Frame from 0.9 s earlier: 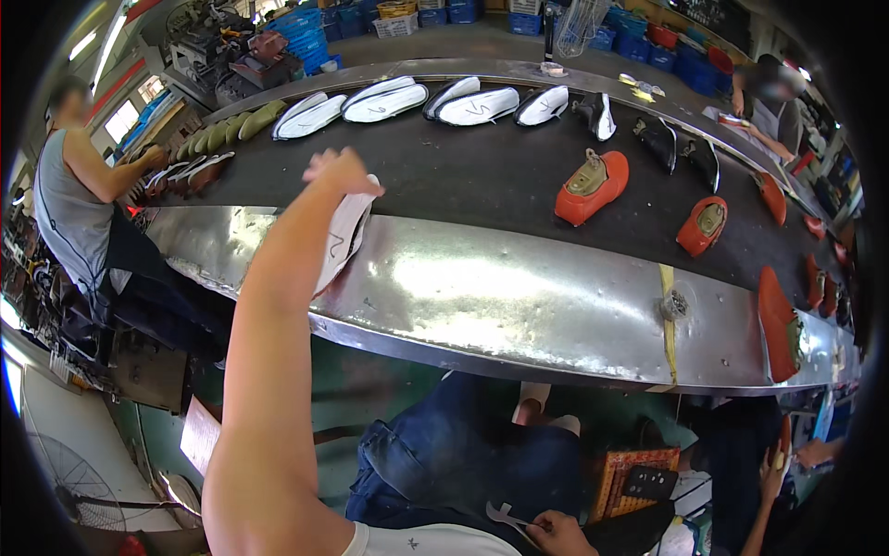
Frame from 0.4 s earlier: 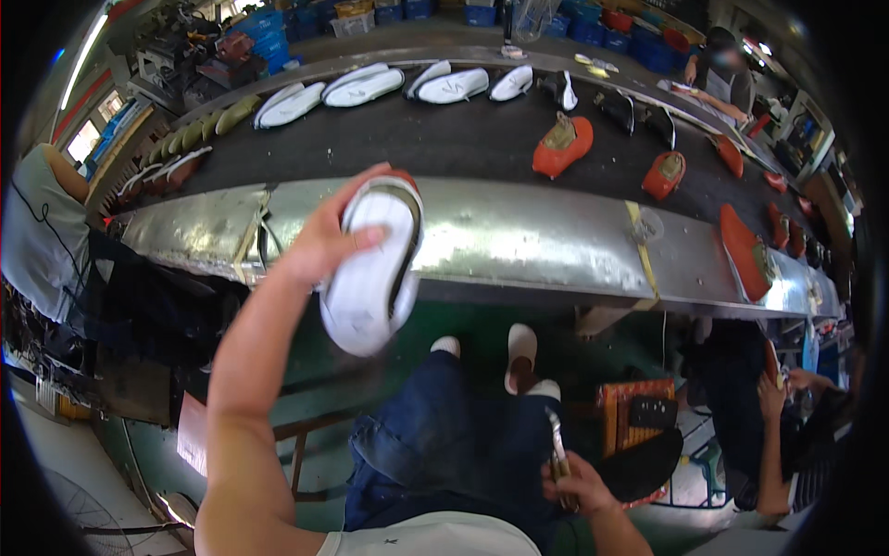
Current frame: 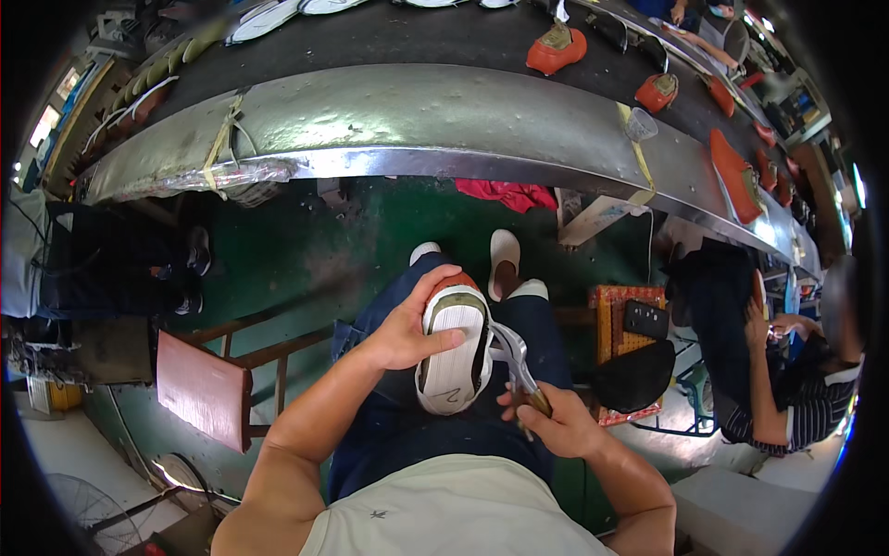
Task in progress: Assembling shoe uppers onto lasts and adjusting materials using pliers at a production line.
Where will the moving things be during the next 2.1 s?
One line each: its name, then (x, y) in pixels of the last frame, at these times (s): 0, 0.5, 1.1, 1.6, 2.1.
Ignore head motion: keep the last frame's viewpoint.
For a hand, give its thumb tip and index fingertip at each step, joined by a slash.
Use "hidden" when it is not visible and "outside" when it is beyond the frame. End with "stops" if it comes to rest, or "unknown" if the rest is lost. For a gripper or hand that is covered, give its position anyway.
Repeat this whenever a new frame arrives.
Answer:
metal lasting pliers: (521, 373) (508, 350) (485, 334) (489, 303) (522, 339)
left hand: (462, 341)/(459, 268) (452, 318)/(458, 278) (439, 299)/(439, 269) (434, 317)/(429, 276) (459, 367)/(451, 322)
right hand: (520, 409)/(510, 393) (505, 380)/(500, 382) (490, 359)/(501, 342) (486, 332)/(497, 331) (495, 377)/(502, 360)

